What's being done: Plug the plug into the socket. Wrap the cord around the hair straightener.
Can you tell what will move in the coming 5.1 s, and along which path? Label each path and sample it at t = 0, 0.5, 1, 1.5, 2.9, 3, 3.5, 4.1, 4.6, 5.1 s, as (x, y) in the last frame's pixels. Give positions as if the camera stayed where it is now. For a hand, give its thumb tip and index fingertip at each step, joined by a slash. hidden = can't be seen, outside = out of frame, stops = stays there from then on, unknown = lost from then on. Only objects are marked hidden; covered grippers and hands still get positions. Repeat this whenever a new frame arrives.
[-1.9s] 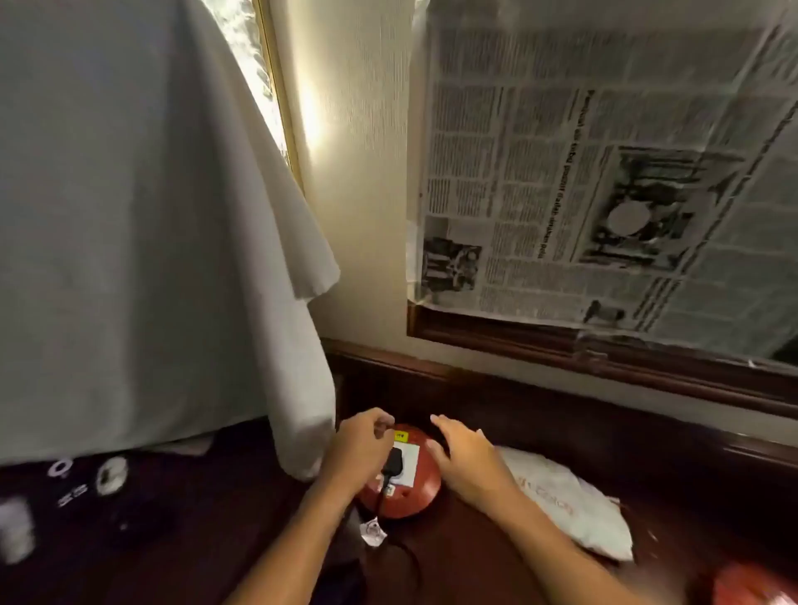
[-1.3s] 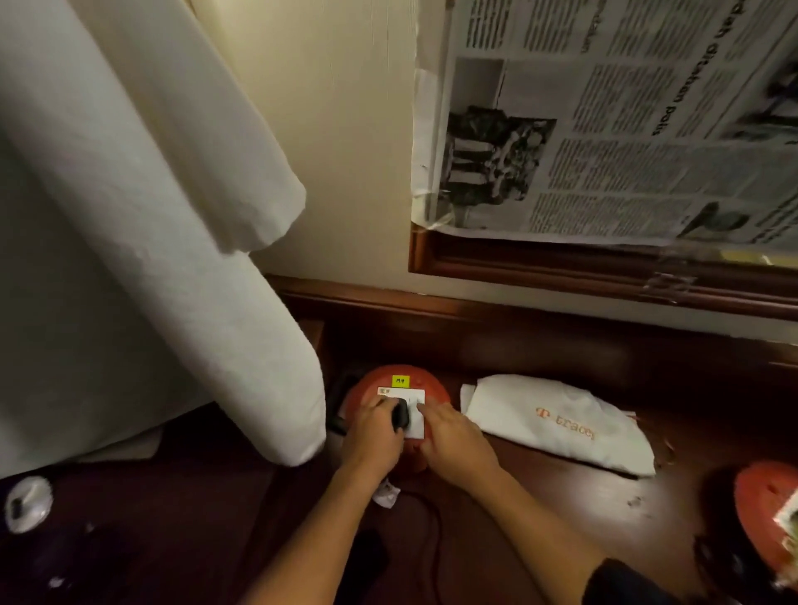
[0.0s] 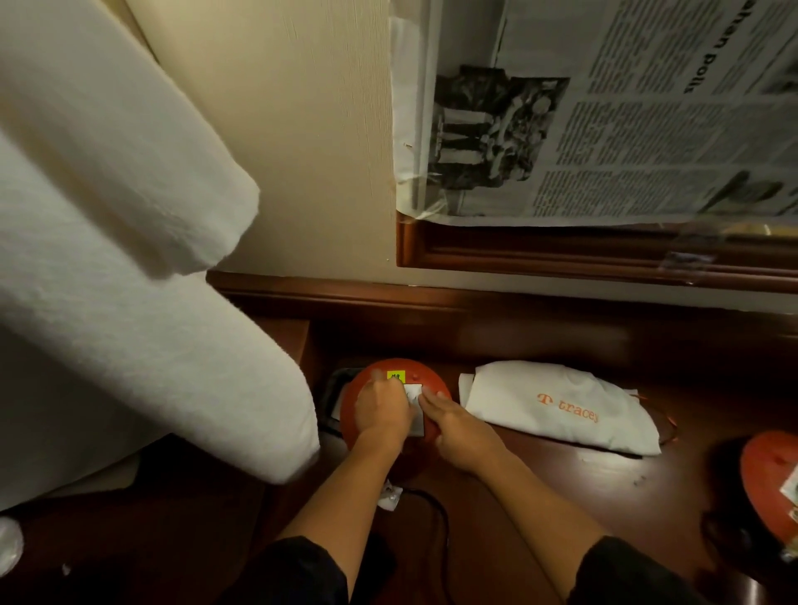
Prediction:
black hair dryer: (374, 568) (374, 568) (374, 568) (374, 568) outside outside outside outside outside outside
black power cord with plug: (394, 418) (392, 413) (427, 520) (445, 536) outside outside outside outside outside outside
left hand: (405, 397)/(389, 392) (398, 406)/(388, 390) (430, 514)/(434, 486) (440, 547)/(455, 521) outside outside outside outside outside outside
right hand: (438, 428)/(421, 387) (449, 433)/(427, 392) (499, 551)/(477, 504) outside/(486, 574) outside outside outside outside outside outside

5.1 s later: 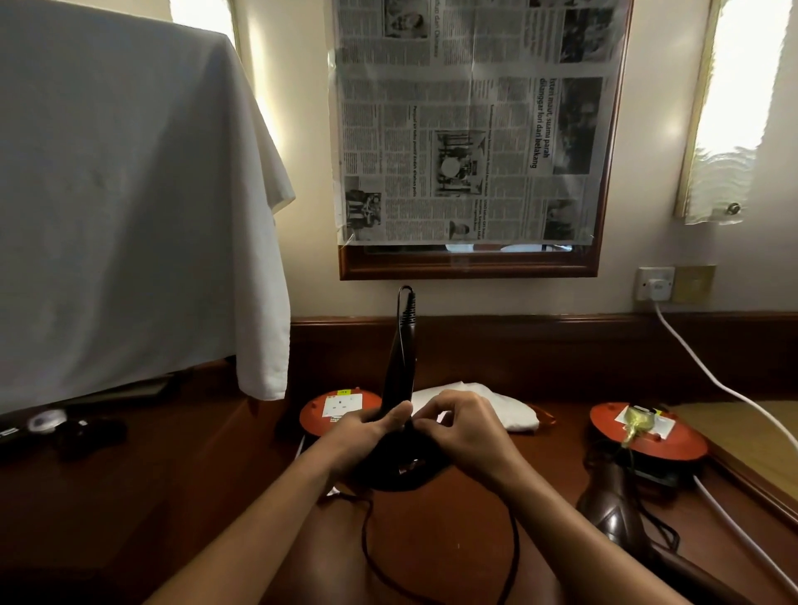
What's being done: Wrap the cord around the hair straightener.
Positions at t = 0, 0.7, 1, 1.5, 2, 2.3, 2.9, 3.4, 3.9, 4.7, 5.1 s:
black hair dryer: (397, 437) (387, 430) (406, 435) (415, 430) (383, 374) (385, 396) (411, 439) (384, 386) (382, 382) (395, 426) (381, 396)
black power cord with plug: (509, 518) (501, 504) (516, 479) (526, 432) (476, 493) (491, 491) (502, 427) (503, 450) (471, 487) (502, 443) (490, 462)
left hand: (412, 403)/(408, 418) (396, 404)/(398, 408) (415, 439)/(416, 423) (406, 434)/(401, 404) (395, 375)/(377, 368) (401, 386)/(387, 388) (412, 460)/(408, 421) (378, 402)/(364, 368) (393, 379)/(385, 375) (375, 426)/(381, 394) (346, 376)/(339, 350)
right hand: (417, 419)/(414, 425) (428, 425)/(444, 445) (448, 419)/(473, 429) (449, 389)/(449, 404) (414, 401)/(415, 443) (431, 417)/(446, 448) (424, 384)/(453, 400) (427, 383)/(404, 397) (425, 395)/(441, 428) (433, 399)/(441, 423) (417, 401)/(391, 387)

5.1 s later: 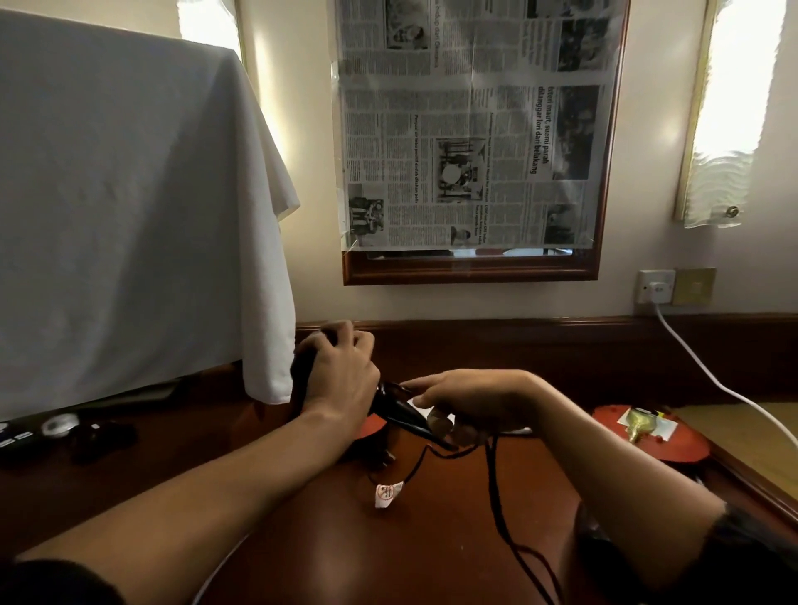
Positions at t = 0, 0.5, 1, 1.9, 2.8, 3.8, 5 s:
black hair dryer: (384, 399) (357, 353) (384, 384) (404, 416) (367, 356) (395, 447) (355, 352)
black power cord with plug: (491, 462) (444, 480) (447, 492) (504, 445) (415, 500) (493, 439) (409, 466)
left hand: (350, 379)/(343, 353) (354, 369)/(337, 343) (388, 393)/(389, 383) (370, 392)/(376, 373) (373, 369)/(363, 358) (367, 436)/(383, 418) (350, 367)/(341, 350)
right hand: (420, 403)/(394, 389) (384, 402)/(364, 407) (412, 403)/(446, 439) (439, 398)/(432, 418) (379, 423)/(378, 457) (433, 433)/(462, 427) (395, 397)/(396, 432)

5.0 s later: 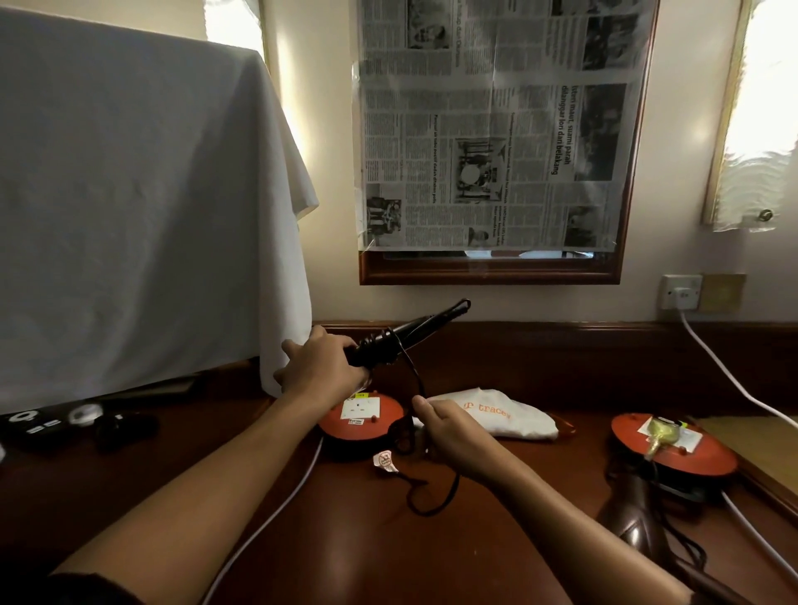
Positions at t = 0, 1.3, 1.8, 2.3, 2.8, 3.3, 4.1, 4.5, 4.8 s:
black hair dryer: (372, 352) (391, 380) (403, 438) (385, 410) (370, 384) (371, 401) (380, 399) (375, 395) (371, 389)
black power cord with plug: (424, 468) (450, 404) (458, 392) (524, 437) (416, 389) (429, 399) (431, 448) (462, 467) (458, 479)
left hand: (366, 367)/(358, 349) (388, 385)/(402, 369) (384, 443)/(397, 423) (360, 415)/(356, 384) (355, 398)/(346, 379) (353, 408)/(349, 384) (360, 407)/(358, 383) (354, 404)/(351, 381) (359, 400)/(356, 378)
right hand: (411, 398)/(411, 434) (447, 417)/(438, 417) (454, 366)/(444, 373) (432, 384)/(436, 389) (422, 416)/(427, 376) (426, 419)/(423, 381) (416, 381)/(426, 388) (416, 404)/(416, 431) (388, 421)/(395, 420)

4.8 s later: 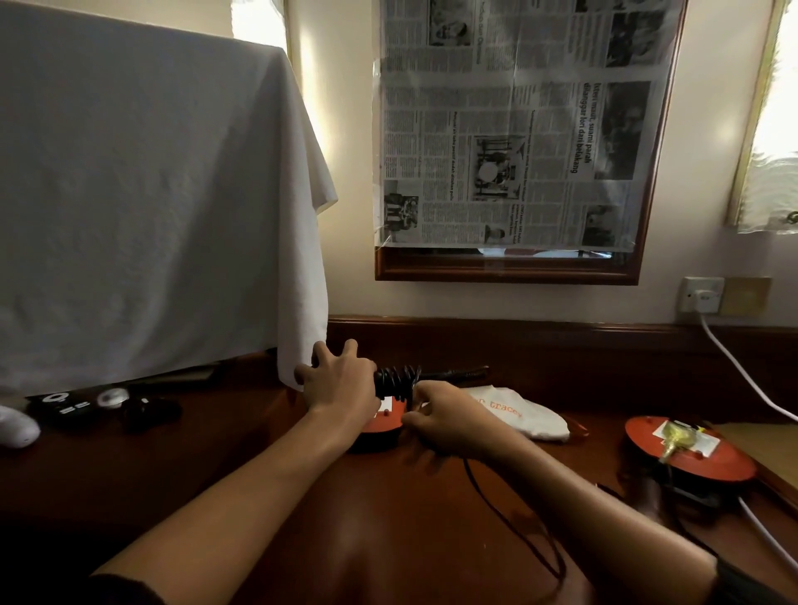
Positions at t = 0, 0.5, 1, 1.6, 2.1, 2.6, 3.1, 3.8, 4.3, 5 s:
black hair dryer: (387, 382) (390, 370) (404, 373) (399, 414) (409, 423) (381, 350) (388, 368) (417, 403) (407, 363) (405, 357)
black power cord with plug: (471, 472) (425, 395) (441, 453) (466, 452) (530, 407) (512, 446) (482, 457) (545, 435) (497, 452) (480, 445)
left hand: (375, 392)/(372, 371) (392, 382)/(383, 367) (409, 381)/(414, 367) (392, 425)/(408, 410) (389, 424)/(398, 397) (379, 365)/(366, 341) (391, 378)/(387, 364) (414, 421)/(417, 395) (391, 374)/(390, 351) (416, 364)/(405, 348)
right hand: (404, 413)/(410, 412) (412, 412)/(413, 440) (415, 412)/(435, 443) (442, 390)/(435, 394) (443, 382)/(461, 374) (419, 374)/(407, 390) (437, 391)/(452, 427) (447, 364)/(471, 377) (445, 360)/(438, 379) (439, 361)/(445, 410)

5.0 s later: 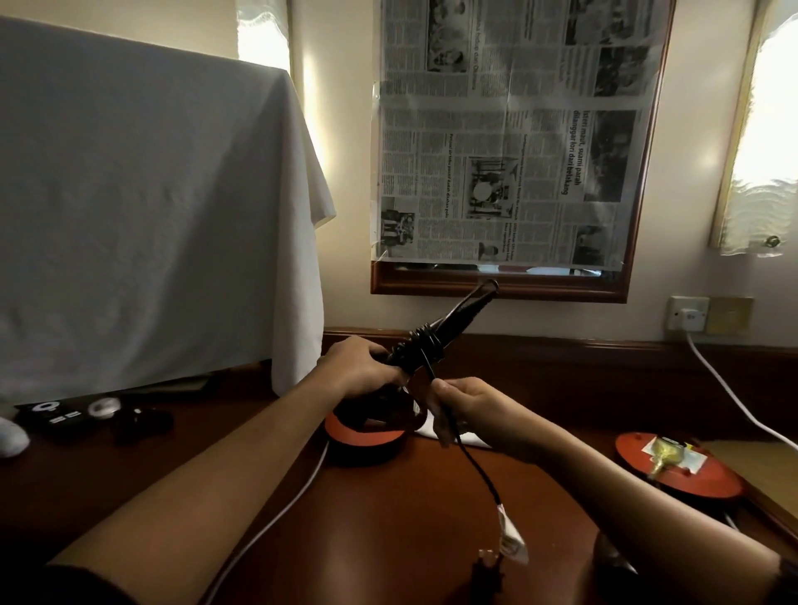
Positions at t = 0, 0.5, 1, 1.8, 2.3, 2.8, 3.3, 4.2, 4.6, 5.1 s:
black hair dryer: (399, 371) (419, 390) (437, 426) (409, 381) (412, 395) (438, 457) (424, 441) (431, 460) (447, 488) (441, 513)
black power cord with plug: (471, 459) (528, 459) (534, 424) (462, 461) (488, 471) (476, 451) (465, 436) (456, 478) (452, 515) (446, 521)
left hand: (410, 378)/(400, 362) (425, 396)/(433, 382) (431, 438)/(433, 414) (422, 388)/(407, 381) (417, 397)/(419, 390) (436, 462)/(441, 447) (441, 446)/(422, 433) (443, 462)/(425, 448) (444, 491)/(437, 467) (434, 520)/(438, 483)
right hand: (432, 376)/(438, 424) (455, 393)/(487, 415) (458, 374)/(478, 396) (437, 394)/(434, 420) (443, 432)/(470, 468) (462, 411)/(491, 422) (453, 405)/(458, 425) (444, 474)/(442, 406) (447, 514)/(455, 474) (449, 529)/(449, 502)

